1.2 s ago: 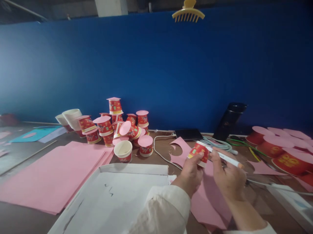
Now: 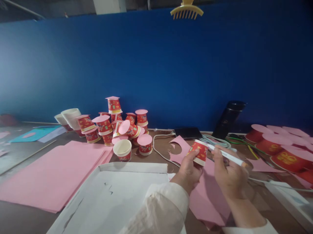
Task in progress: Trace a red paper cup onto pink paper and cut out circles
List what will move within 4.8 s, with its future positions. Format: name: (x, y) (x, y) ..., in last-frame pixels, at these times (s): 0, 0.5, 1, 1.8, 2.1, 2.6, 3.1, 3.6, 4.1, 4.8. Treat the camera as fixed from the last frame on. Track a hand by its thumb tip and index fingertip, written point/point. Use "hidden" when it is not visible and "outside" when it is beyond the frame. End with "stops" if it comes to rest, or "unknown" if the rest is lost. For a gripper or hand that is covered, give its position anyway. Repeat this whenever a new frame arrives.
white marker with orange end: (228, 156) (226, 156) (225, 155) (223, 154) (223, 155) (222, 155) (221, 155) (221, 155) (220, 155) (229, 156)
right hand: (217, 149)/(214, 147) (214, 150)/(212, 147) (213, 150)/(212, 147) (211, 150)/(211, 148) (211, 150)/(212, 148) (210, 150)/(210, 149) (209, 151)/(210, 149) (208, 151)/(209, 149) (208, 151)/(208, 150) (217, 149)/(215, 150)

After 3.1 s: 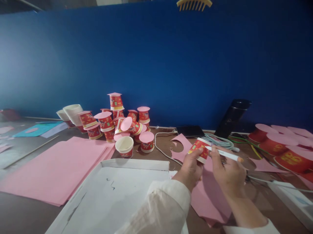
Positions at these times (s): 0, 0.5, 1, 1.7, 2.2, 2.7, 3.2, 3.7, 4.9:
white marker with orange end: (225, 153) (224, 154) (223, 154) (233, 155) (231, 154) (231, 154) (231, 154) (230, 154) (227, 154)
right hand: (213, 149)/(213, 147) (212, 149)/(212, 148) (211, 150)/(211, 148) (221, 148)/(218, 148) (219, 148)/(217, 147) (218, 148)/(216, 149) (219, 148)/(217, 148) (218, 148)/(216, 148) (215, 149)/(214, 149)

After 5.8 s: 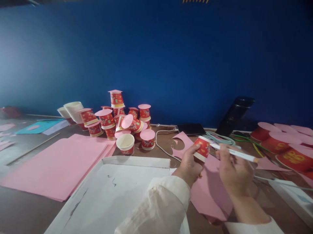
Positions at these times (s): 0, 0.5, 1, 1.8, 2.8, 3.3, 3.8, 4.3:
red patterned paper cup: (202, 149) (211, 154) (206, 148) (203, 149) stops
white marker with orange end: (235, 153) (234, 154) (232, 154) (229, 154) (228, 154) (229, 154) (235, 156) (235, 155)
left hand: (200, 145)/(199, 144) (208, 148)/(210, 145) (212, 150)/(209, 146) (212, 149)/(209, 145) (208, 148)/(205, 145) (206, 148)/(204, 145) (207, 147)/(203, 145) (210, 148)/(205, 145)
right hand: (224, 146)/(220, 146) (222, 141)/(216, 141) unknown

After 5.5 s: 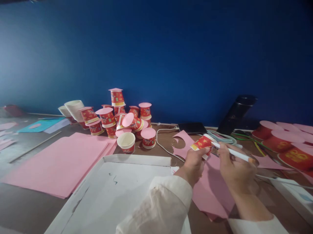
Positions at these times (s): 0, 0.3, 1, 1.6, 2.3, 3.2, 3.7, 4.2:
right hand: (223, 145)/(218, 145) (222, 145)/(218, 145) (220, 145)/(216, 146) (229, 145)/(225, 144) (227, 145)/(223, 145) stops

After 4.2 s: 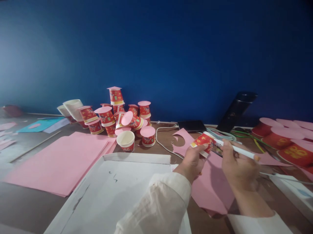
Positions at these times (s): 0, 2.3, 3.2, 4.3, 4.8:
red patterned paper cup: (203, 144) (203, 144) (203, 143) (208, 141) (216, 145)
white marker with orange end: (238, 150) (236, 150) (235, 150) hidden (239, 143)
left hand: (209, 144)/(204, 142) (208, 144)/(202, 142) (209, 143)/(203, 142) (212, 152)/(207, 147) (232, 161)/(233, 148)

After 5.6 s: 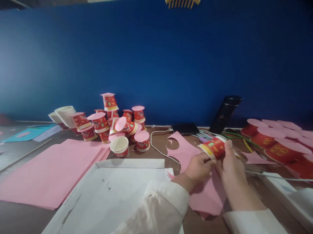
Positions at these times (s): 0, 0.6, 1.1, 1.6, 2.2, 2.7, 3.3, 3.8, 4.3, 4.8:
red patterned paper cup: (213, 148) (195, 138) (195, 138) stops
white marker with orange end: (225, 146) (215, 151) (214, 149) (213, 149) (210, 149) (212, 150) (213, 148) (213, 148) (213, 149) (210, 149)
left hand: (220, 161)/(219, 159) (192, 141)/(194, 141) (191, 142)/(195, 141) stops

